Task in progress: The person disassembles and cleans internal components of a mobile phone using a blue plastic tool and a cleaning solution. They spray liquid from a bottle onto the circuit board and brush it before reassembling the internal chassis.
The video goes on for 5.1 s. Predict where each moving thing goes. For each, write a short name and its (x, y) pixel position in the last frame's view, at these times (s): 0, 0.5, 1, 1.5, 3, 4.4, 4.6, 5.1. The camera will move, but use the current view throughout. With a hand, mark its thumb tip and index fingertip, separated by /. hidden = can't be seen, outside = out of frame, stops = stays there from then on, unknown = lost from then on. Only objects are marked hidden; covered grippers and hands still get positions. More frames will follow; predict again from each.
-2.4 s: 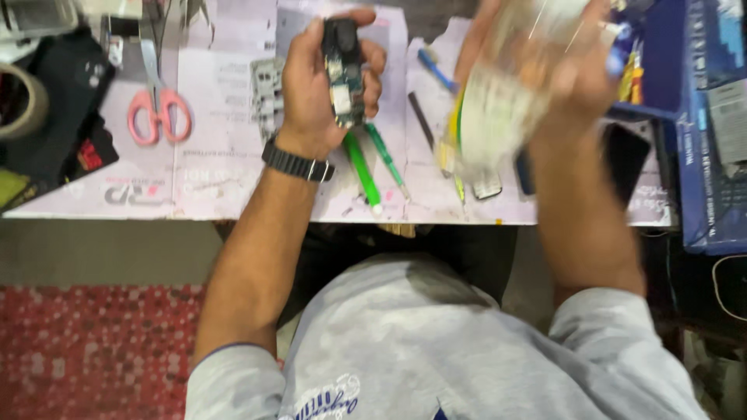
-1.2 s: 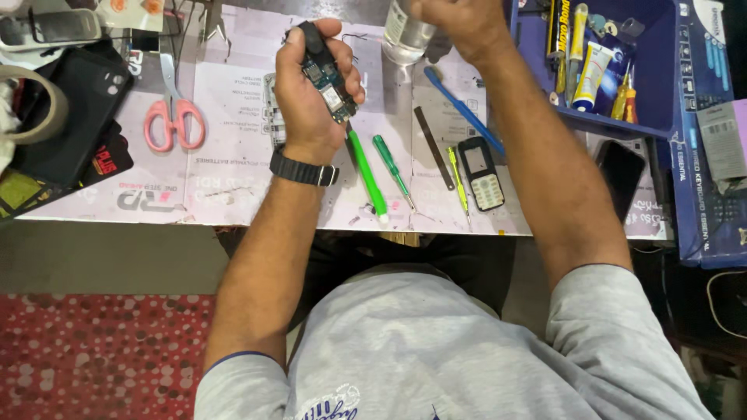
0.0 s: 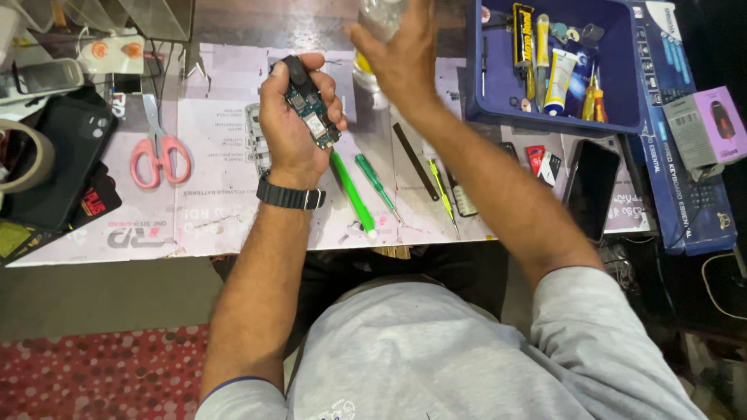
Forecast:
phone circuit board: (307, 103) (304, 104) (305, 106) (292, 102) (310, 115) (316, 119) stops
clear spray bottle: (378, 35) (445, 182) (456, 219) (366, 72) (354, 209) (349, 202) stops
left hand: (276, 65)/(315, 62) (275, 65)/(317, 63) (279, 71)/(320, 69) (260, 67)/(297, 61) (255, 70)/(330, 70) (266, 82)/(338, 77) stops
right hand: (346, 23)/outside (503, 177)/(441, 91) (512, 189)/(425, 156) (357, 50)/(388, 7) (352, 199)/(352, 127) (347, 191)/(357, 132) (347, 189)/(358, 121) (348, 195)/(354, 122)

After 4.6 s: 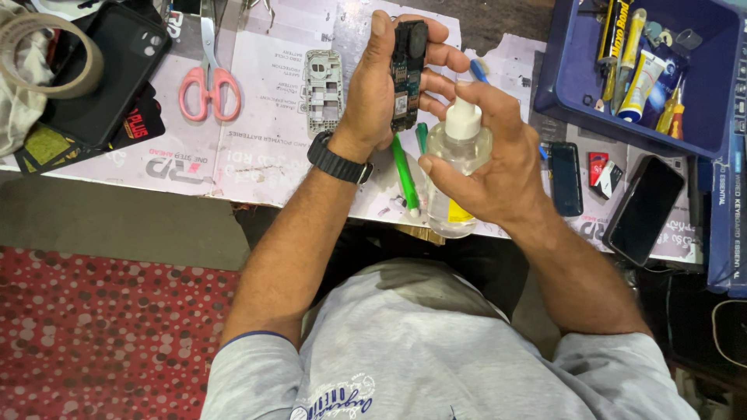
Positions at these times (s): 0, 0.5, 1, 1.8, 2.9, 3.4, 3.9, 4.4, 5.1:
phone circuit board: (407, 76) (408, 75) (409, 75) (390, 71) (395, 76) (394, 76) (398, 71) (391, 77) (392, 73)
clear spray bottle: (458, 170) (455, 172) (459, 172) (461, 185) (469, 166) (458, 172) (479, 96) (494, 39) (494, 39)
blue toothbrush: (483, 76) (483, 76) (483, 76) (483, 76) (483, 76) (483, 76) (483, 76) (483, 76) (510, 71)
left hand: (372, 20)/(441, 34) (372, 22)/(440, 34) (373, 22)/(441, 33) (345, 10)/(420, 28) (352, 14)/(430, 33) (352, 16)/(427, 33) (356, 13)/(427, 30) (352, 25)/(410, 44) (347, 15)/(428, 37)
right hand: (428, 158)/(469, 86) (428, 165)/(468, 87) (429, 164)/(467, 94) (430, 187)/(463, 109) (444, 171)/(493, 97) (437, 168)/(484, 106) unknown

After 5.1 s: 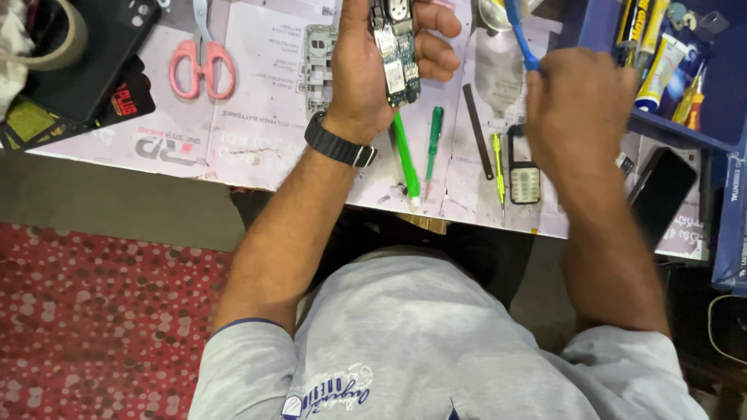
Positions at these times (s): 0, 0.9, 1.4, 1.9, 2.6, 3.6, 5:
phone circuit board: (396, 49) (400, 51) (406, 56) (409, 59) (399, 53) (404, 57) (419, 71)
blue toothbrush: (525, 49) (434, 123) (453, 113) (463, 124) (450, 93) (452, 78) (472, 77)
left hand: outside/(437, 9) outside/(425, 36) (379, 5)/(435, 35) (389, 13)/(442, 37) outside/(434, 5) (349, 5)/(440, 17) outside/(459, 21)
right hand: (529, 85)/(543, 76) (457, 140)/(448, 121) (469, 134)/(463, 113) (465, 151)/(463, 119) (466, 127)/(465, 95) (464, 118)/(464, 84) (489, 104)/(475, 79)

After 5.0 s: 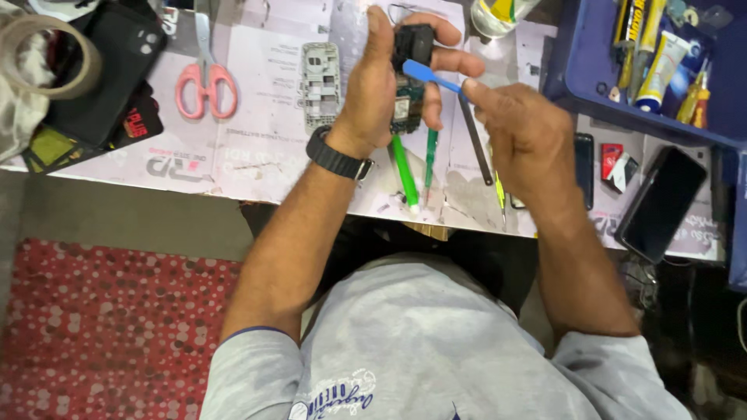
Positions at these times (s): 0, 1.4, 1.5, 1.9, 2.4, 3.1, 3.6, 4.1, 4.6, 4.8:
phone circuit board: (410, 79) (390, 68) stops
blue toothbrush: (449, 85) (439, 111) (429, 117) (428, 115) (430, 115) (439, 122) (429, 111) (428, 128) (419, 133) (423, 128)
left hand: (363, 11)/(447, 29) (353, 14)/(418, 18) (352, 13)/(418, 18) (354, 15)/(420, 18) (353, 14)/(417, 17) (350, 16)/(418, 20) (357, 15)/(418, 25) (353, 14)/(406, 53) stops
right hand: (480, 108)/(464, 85) (464, 145)/(450, 112) (465, 147)/(448, 116) (465, 145)/(448, 115) (456, 149)/(444, 114) (457, 154)/(448, 123) (453, 146)/(443, 114) (458, 159)/(439, 127) stops

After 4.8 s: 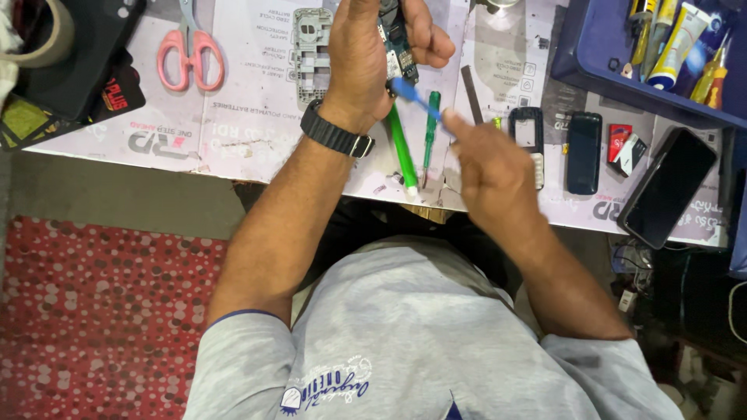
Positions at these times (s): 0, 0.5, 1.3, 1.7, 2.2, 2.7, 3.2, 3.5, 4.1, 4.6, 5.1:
phone circuit board: (396, 40) (392, 41) (389, 44) (390, 43) (384, 40) (388, 37) (388, 41) (392, 41) (397, 45) (384, 24) (404, 53)
blue toothbrush: (430, 110) (446, 104) (456, 102) (473, 107) (441, 101) (424, 108) (423, 110) (424, 99) (433, 100) (425, 86) (439, 114)
left hand: outside/(411, 21) outside/(409, 18) outside/(406, 31) outside/(417, 24) outside/(415, 24) outside outside outside outside outside outside
right hand: (462, 145)/(448, 113) (467, 140)/(461, 108) (474, 136)/(471, 106) (481, 137)/(487, 107) (465, 134)/(458, 99) (461, 139)/(446, 105) (457, 139)/(444, 107) (445, 132)/(438, 96) (445, 124)/(439, 85) (454, 124)/(452, 96) (461, 142)/(460, 107)

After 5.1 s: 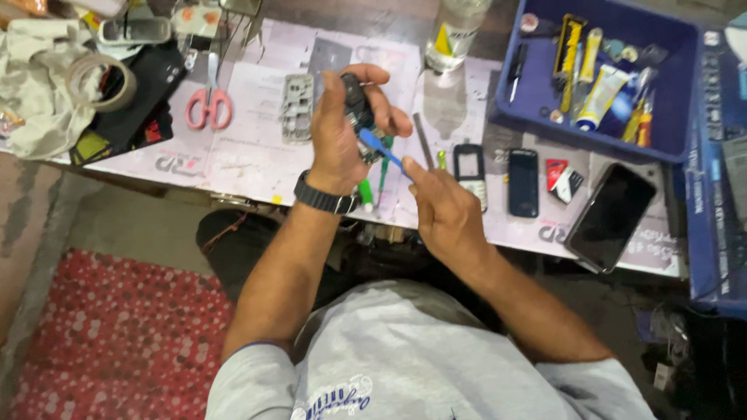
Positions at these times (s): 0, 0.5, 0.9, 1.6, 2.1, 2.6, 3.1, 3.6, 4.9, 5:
phone circuit board: (360, 117) (361, 131) (356, 132) (361, 141) (359, 138) (356, 137) (351, 139) stops
blue toothbrush: (392, 159) (397, 163) (404, 174) (405, 163) (399, 160) (375, 164) (399, 169) (389, 161) (405, 178) (404, 176)
left hand: (325, 77)/(385, 78) (297, 93)/(389, 92) (293, 99)/(383, 92) (297, 106)/(393, 97) (294, 106)/(390, 100) (292, 109)/(388, 99) (291, 109)/(381, 100) (299, 111)/(380, 104) (310, 115)/(380, 111) (310, 113)/(379, 112)
right hand: (415, 181)/(405, 152) (424, 191)/(416, 166) (433, 193)/(419, 170) (423, 192)/(416, 168) (420, 188)/(411, 163) (405, 189)/(393, 166) (423, 188)/(416, 165) (413, 191)/(404, 167) (435, 198)/(419, 175) (434, 199)/(417, 177)

